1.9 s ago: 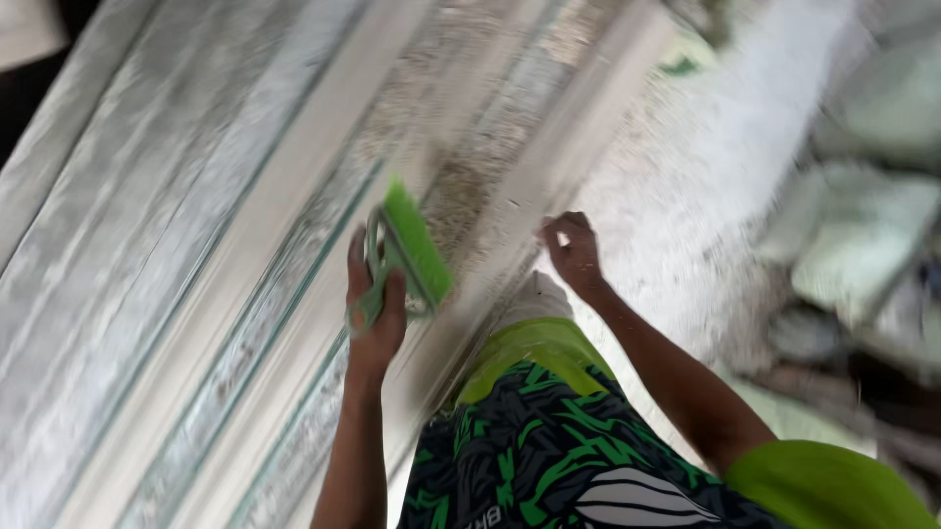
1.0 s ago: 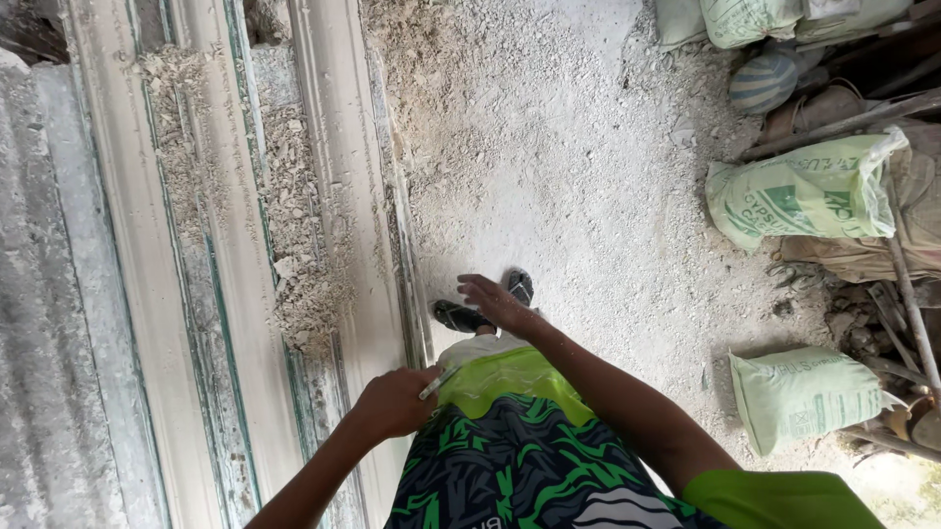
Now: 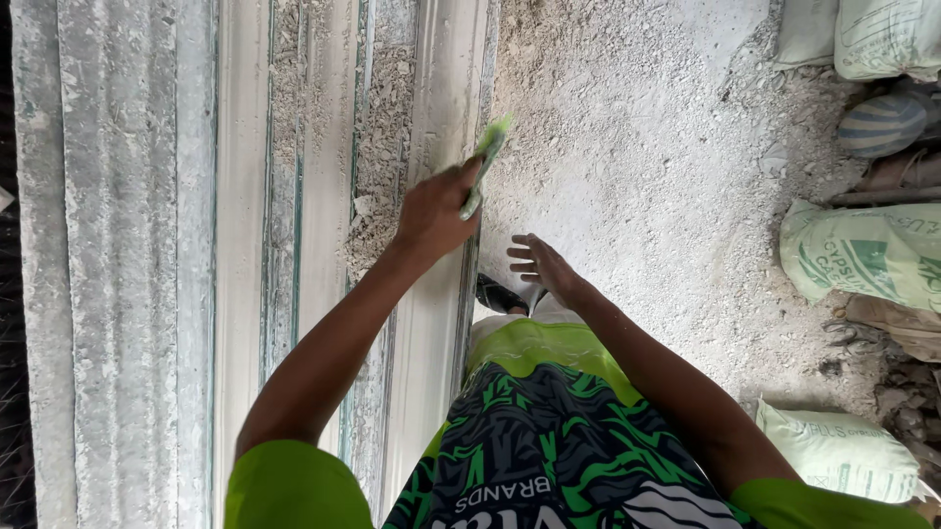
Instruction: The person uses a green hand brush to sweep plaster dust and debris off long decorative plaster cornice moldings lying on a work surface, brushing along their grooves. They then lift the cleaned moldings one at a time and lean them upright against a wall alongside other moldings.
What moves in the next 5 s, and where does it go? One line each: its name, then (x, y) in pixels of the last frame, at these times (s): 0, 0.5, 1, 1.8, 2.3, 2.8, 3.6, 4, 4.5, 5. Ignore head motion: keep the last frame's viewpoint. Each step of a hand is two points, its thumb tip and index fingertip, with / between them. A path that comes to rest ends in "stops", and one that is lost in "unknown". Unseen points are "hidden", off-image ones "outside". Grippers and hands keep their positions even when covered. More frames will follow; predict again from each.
green hand brush: (487, 157) (497, 110) (466, 189) (503, 7) outside outside (394, 372) (411, 181) (413, 176) (393, 174)
left hand: (475, 204)/(479, 159) (491, 142)/(493, 105) (479, 164)/(479, 141) (496, 38)/(497, 18) outside outside (395, 375)/(376, 400) (420, 189)/(383, 193) (399, 174)/(369, 190) (380, 186)/(357, 222)
right hand: (530, 233)/(508, 236) (527, 221)/(507, 226) (517, 182)/(497, 191) (538, 51)/(519, 70) (536, 16)/(516, 44) outside/(530, 14) (445, 107)/(440, 117) (408, 133)/(388, 119) (402, 138)/(374, 123) outside

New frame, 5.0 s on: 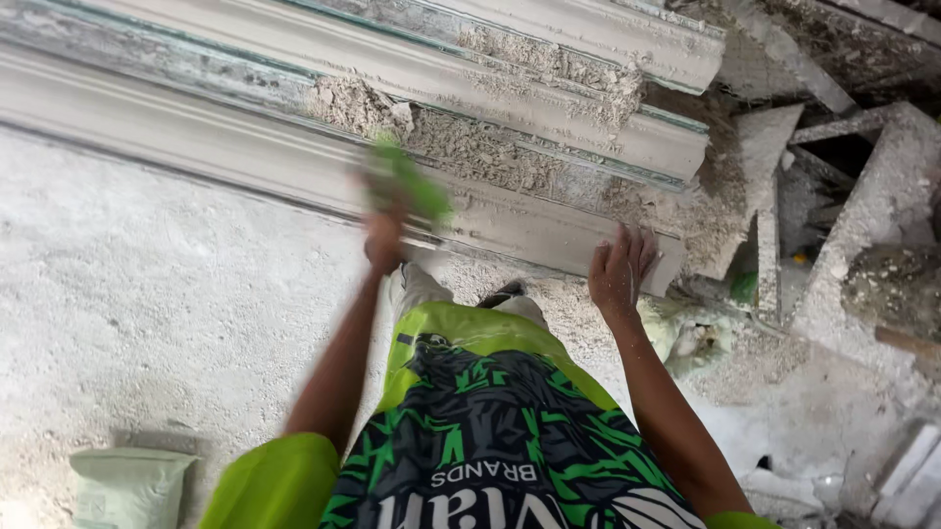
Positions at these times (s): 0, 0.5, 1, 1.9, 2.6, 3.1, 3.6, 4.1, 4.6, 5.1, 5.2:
green hand brush: (403, 184) (322, 163) (603, 243) (436, 237) (567, 229) (589, 245) (446, 177) (334, 113) (495, 191) (426, 136) (463, 158)
left hand: (392, 167)/(353, 136) (325, 163)/(267, 137) (598, 244)/(599, 193) (451, 249)/(422, 218) (587, 223)/(557, 191) (577, 240)/(572, 190) (426, 156)/(401, 115) (326, 109)/(299, 59) (481, 183)/(471, 132) (416, 134)/(381, 82) (449, 162)/(431, 107)
right hand: (601, 236)/(619, 212) (693, 253)/(700, 237) (718, 256)/(714, 246) (672, 301)/(649, 295) (735, 271)/(714, 269) (716, 222)/(709, 222) (593, 172)/(602, 170) (608, 164)/(620, 171) (581, 164)/(594, 162) (569, 176)/(586, 153) (571, 174)/(588, 151)

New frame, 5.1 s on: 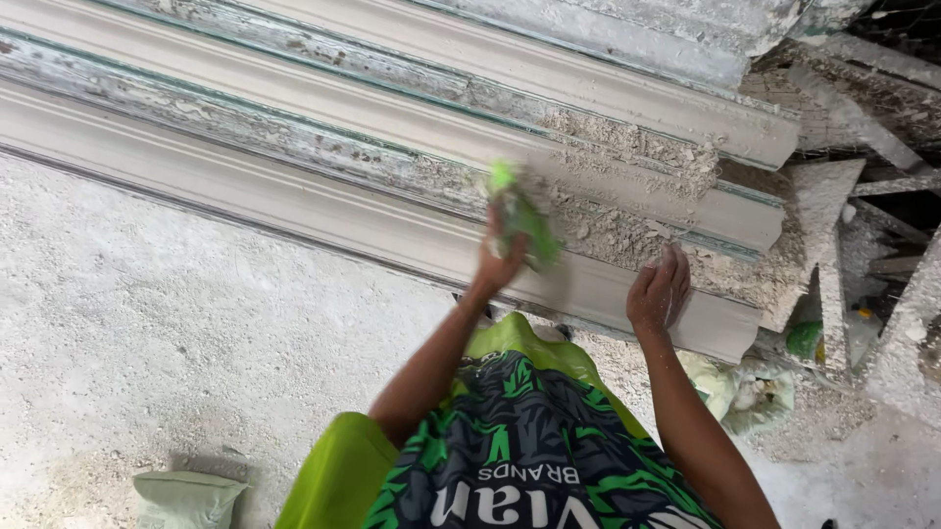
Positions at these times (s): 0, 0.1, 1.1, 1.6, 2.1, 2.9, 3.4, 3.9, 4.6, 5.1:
green hand brush: (519, 217) (550, 236) (543, 250) (461, 223) (582, 244) (520, 266) (731, 322) (685, 280) (724, 306) (607, 228)
left hand: (509, 215)/(481, 170) (537, 239)/(523, 189) (524, 215)/(526, 194) (475, 205)/(434, 174) (572, 245)/(545, 206) (527, 269)/(499, 232) (714, 321)/(722, 276) (674, 274)/(675, 227) (720, 293)/(725, 241) (619, 237)/(590, 210)
right hand: (653, 255)/(669, 233) (655, 253)/(672, 231) (652, 254)/(671, 231) (714, 294)/(741, 273) (793, 299)/(796, 280) (786, 349)/(772, 351) (790, 333)/(782, 319) (761, 249)/(751, 247) (778, 250)/(801, 245) (755, 259)/(784, 240)

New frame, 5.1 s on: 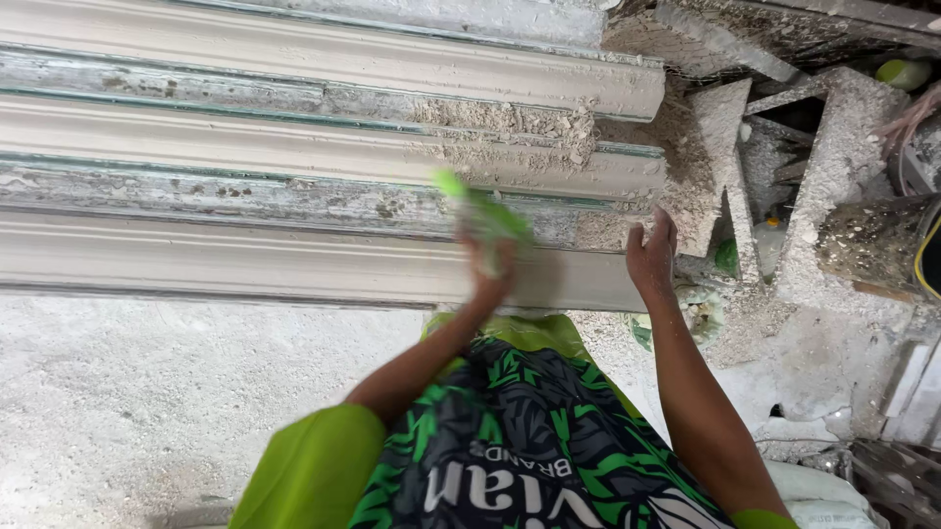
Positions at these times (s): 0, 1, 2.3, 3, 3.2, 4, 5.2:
green hand brush: (484, 215) (688, 257) (660, 299) (599, 254) (447, 170) (377, 127) (296, 86)
left hand: (499, 220)/(460, 202) (694, 261)/(680, 206) (645, 288)/(640, 245) (573, 239)/(555, 194) (437, 185)/(411, 139) (374, 87)/(335, 69) (301, 70)/(238, 53)
right hand: (635, 211)/(659, 186) (711, 207)/(689, 210) (679, 230)/(652, 242) (653, 182)/(647, 184) (658, 165)/(652, 160) (680, 154)/(673, 158) (683, 88)/(659, 101)

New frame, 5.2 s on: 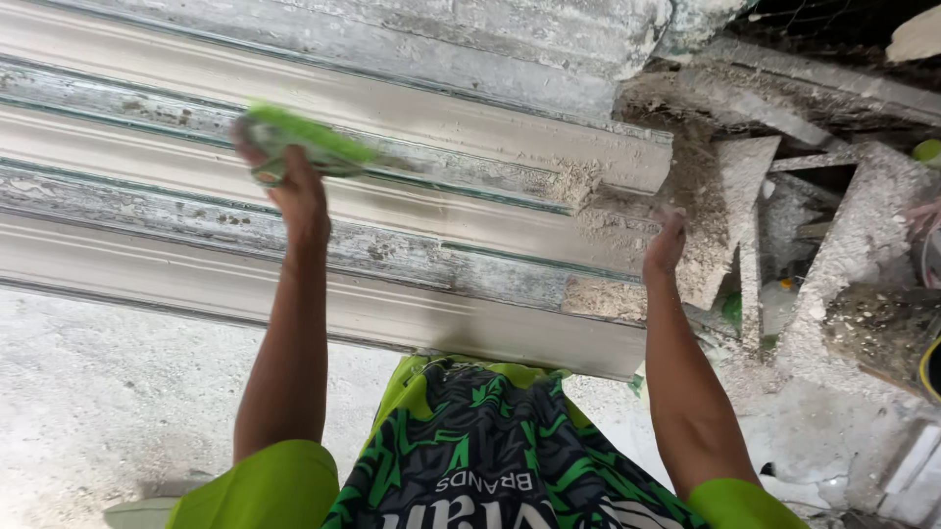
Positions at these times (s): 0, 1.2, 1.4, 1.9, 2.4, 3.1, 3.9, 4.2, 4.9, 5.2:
green hand brush: (303, 144) (600, 223) (513, 219) (507, 256) (669, 331) (533, 167) (656, 162) (474, 59) (629, 105) (671, 152)
left hand: (309, 131)/(251, 110) (582, 196)/(562, 180) (536, 190)/(509, 188) (515, 259)/(486, 222) (670, 324)/(679, 284) (537, 165)/(508, 120) (667, 145)/(626, 102) (458, 41)/(431, 32) (615, 91)/(594, 47) (702, 141)/(643, 100)
right hand: (691, 179)/(669, 181) (710, 228)/(690, 223) (716, 246)/(689, 242) (700, 273)/(686, 278) (715, 245)/(699, 247) (680, 184)/(676, 176) (697, 173)/(689, 156) (695, 175)/(689, 158) (702, 175)/(687, 158) (737, 189)/(707, 169)

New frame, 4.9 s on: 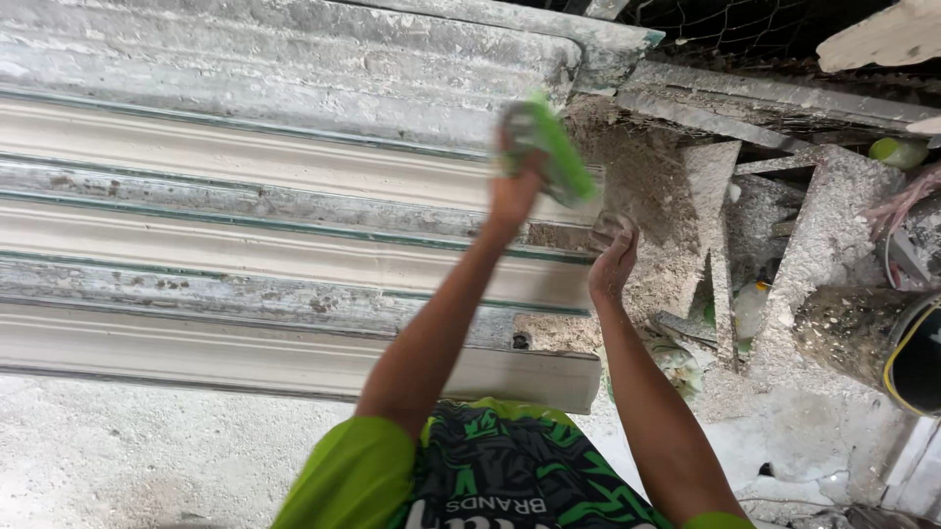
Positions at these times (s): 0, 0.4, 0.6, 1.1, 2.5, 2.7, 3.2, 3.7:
green hand brush: (550, 150) (604, 187) (570, 160) (593, 223) (307, 411) (170, 463) outside outside
left hand: (534, 137)/(509, 96) (631, 176)/(573, 137) (543, 138)/(536, 132) (586, 210)/(556, 157) (293, 420)/(304, 411) (158, 470)/(169, 460) outside/(9, 473) outside
right hand: (632, 212)/(621, 192) (671, 222)/(645, 200) (668, 245)/(657, 233) (667, 268)/(656, 256) (375, 371)/(326, 384) (267, 370)/(239, 375) outside outside

